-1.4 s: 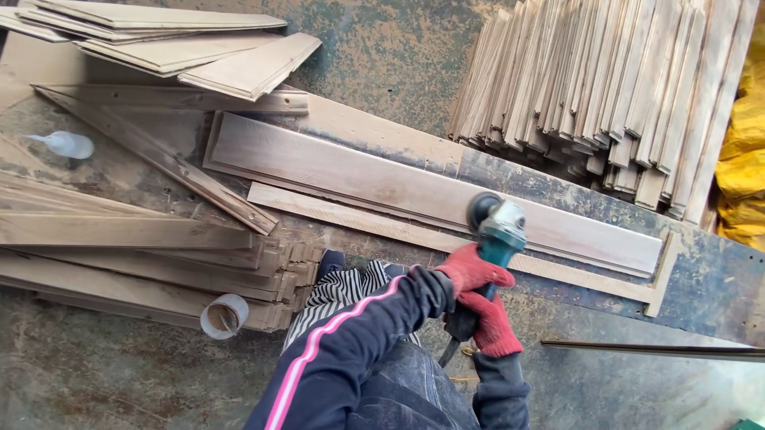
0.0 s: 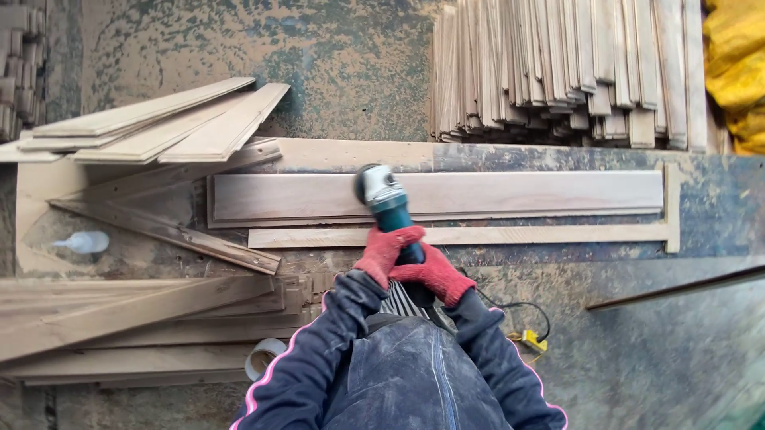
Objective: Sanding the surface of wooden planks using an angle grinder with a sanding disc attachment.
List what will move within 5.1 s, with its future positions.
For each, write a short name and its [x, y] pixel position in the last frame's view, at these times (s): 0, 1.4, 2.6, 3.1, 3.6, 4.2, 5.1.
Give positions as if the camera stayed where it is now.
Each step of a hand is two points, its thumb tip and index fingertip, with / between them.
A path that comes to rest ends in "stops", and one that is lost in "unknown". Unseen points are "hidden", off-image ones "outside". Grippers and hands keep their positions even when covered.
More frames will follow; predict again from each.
teal angle grinder with sanding disc: [392, 213] [435, 211] [604, 255] [743, 397] outside [716, 367] [657, 348]
long pale grooved wooden plank: [440, 195] [440, 195] [458, 135] [436, 195] [431, 198] [441, 205] [415, 205]
left hand: [422, 232]/[404, 222] [468, 230]/[447, 220] [378, 182]/[370, 148] [347, 224]/[348, 187] [446, 204]/[432, 171] [394, 203]/[378, 164] [256, 231]/[211, 205]
right hand: [390, 276]/[400, 255] [427, 265]/[437, 253] [576, 323]/[561, 294] outside/[663, 392] outside/[684, 425] [659, 423]/[644, 372] [610, 411]/[591, 359]

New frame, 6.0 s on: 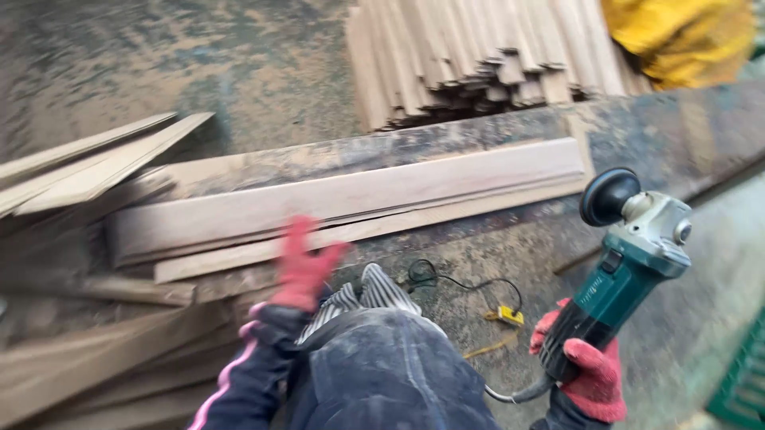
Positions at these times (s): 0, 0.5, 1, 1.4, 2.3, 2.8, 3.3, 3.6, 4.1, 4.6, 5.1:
teal angle grinder with sanding disc: [617, 281] [274, 251] [206, 261] [187, 258] [152, 258] [145, 257] [215, 256] [205, 259] [140, 265] [288, 252] [198, 273]
left hand: [341, 247]/[318, 220] [298, 271]/[299, 258] [234, 277]/[241, 267] [218, 263]/[223, 256] [183, 260]/[192, 252] [185, 260]/[190, 251] [237, 269]/[251, 255] [229, 268]/[239, 258] [177, 266]/[186, 256] [286, 261]/[301, 249] [201, 279]/[212, 267]
right hand: [571, 348]/[562, 303] [317, 311]/[309, 289] [241, 322]/[247, 306] [208, 325]/[224, 301] [168, 326]/[189, 302] [155, 329]/[176, 309] [225, 326]/[240, 304] [216, 330]/[232, 309] [161, 333]/[182, 309] [320, 314]/[322, 302] [230, 333]/[245, 313]

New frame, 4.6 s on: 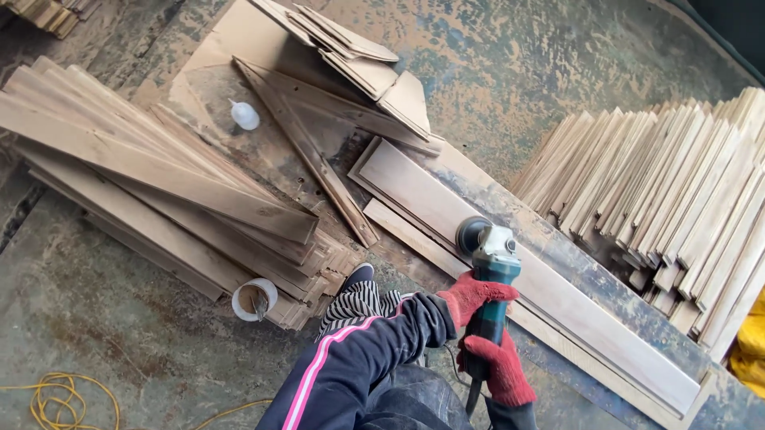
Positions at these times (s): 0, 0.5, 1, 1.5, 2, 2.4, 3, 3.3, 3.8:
teal angle grinder with sanding disc: [493, 281] [433, 237] [365, 194] [449, 264] [407, 217] [384, 195] [405, 221] [379, 204] [431, 241]
left hand: [508, 296]/[506, 289] [447, 250]/[448, 244] [392, 197]/[387, 191] [467, 278]/[458, 264] [432, 227]/[427, 218] [406, 201]/[401, 193] [424, 230]/[418, 222] [405, 211]/[398, 204] [446, 254]/[444, 243]
right hand: [472, 343]/[470, 331] [416, 298]/[422, 289] [356, 260]/[374, 247] [422, 330]/[436, 320] [391, 285]/[406, 274] [374, 267]/[389, 254] [387, 295]/[402, 281] [370, 279]/[385, 262] [421, 310]/[422, 300]

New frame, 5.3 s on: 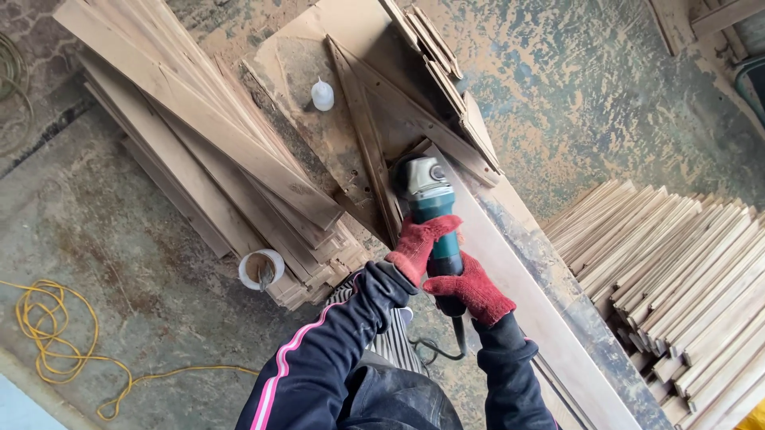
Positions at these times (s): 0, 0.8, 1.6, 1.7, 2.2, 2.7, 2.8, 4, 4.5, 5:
teal angle grinder with sanding disc: [434, 215] [489, 293] [479, 256] [471, 250] [494, 275] [456, 209] [463, 214] [466, 237] [482, 254] [474, 240]
left hand: [464, 215]/[445, 213] [505, 309]/[498, 297] [496, 269]/[489, 260] [489, 263]/[480, 252] [513, 289]/[506, 275] [472, 215]/[461, 208] [481, 216]/[471, 211] [487, 240]/[475, 231] [503, 257]/[487, 246] [499, 244]/[482, 235]
right hand: [426, 285]/[435, 271] [461, 349]/[461, 341] [455, 314]/[458, 304] [450, 310]/[454, 300] [468, 331]/[471, 322] [428, 271]/[442, 260] [435, 276]/[449, 268] [440, 306]/[454, 290] [452, 315]/[465, 301] [448, 304]/[459, 288]

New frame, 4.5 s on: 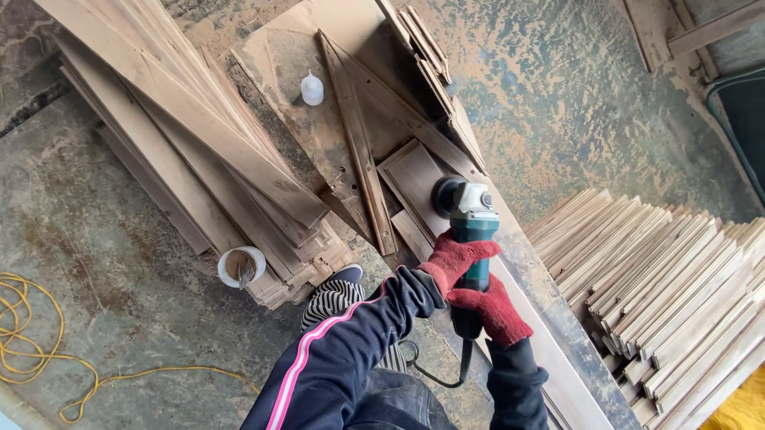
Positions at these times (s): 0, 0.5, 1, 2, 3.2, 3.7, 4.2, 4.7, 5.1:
teal angle grinder with sanding disc: [472, 239] [465, 225] [465, 216] [453, 206] [509, 297] [441, 193] [454, 213] [473, 229] [505, 326]
left hand: [493, 242]/[477, 232] [489, 228]/[472, 221] [488, 220]/[473, 212] [471, 217]/[461, 213] [524, 308]/[509, 290] [456, 194]/[444, 189] [470, 214]/[457, 209] [489, 230]/[476, 222] [521, 343]/[508, 328]
right hand: [443, 297]/[455, 285] [439, 287]/[450, 272] [441, 282]/[452, 268] [434, 264]/[438, 249] [461, 336]/[471, 332] [412, 250]/[425, 238] [425, 269]/[437, 260] [445, 289]/[457, 280] [473, 373]/[473, 363]

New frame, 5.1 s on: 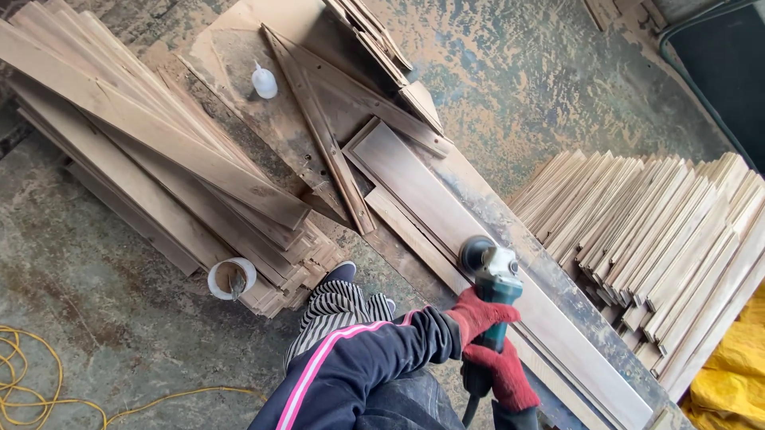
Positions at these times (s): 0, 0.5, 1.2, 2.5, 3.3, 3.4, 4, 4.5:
teal angle grinder with sanding disc: [495, 299] [412, 222] [504, 322] [441, 257] [409, 214] [401, 204] [422, 227] [444, 232]
left hand: [511, 312]/[499, 300] [430, 231]/[423, 223] [520, 338]/[508, 322] [469, 265]/[452, 250] [428, 227]/[418, 215] [421, 216]/[408, 206] [446, 236]/[433, 224] [465, 239]/[449, 227]
right hand: [471, 350]/[470, 341] [403, 282]/[405, 263] [476, 370]/[475, 362] [417, 324]/[427, 305] [403, 280]/[404, 260] [398, 271]/[400, 251] [402, 293]/[408, 276] [419, 298]/[430, 282]

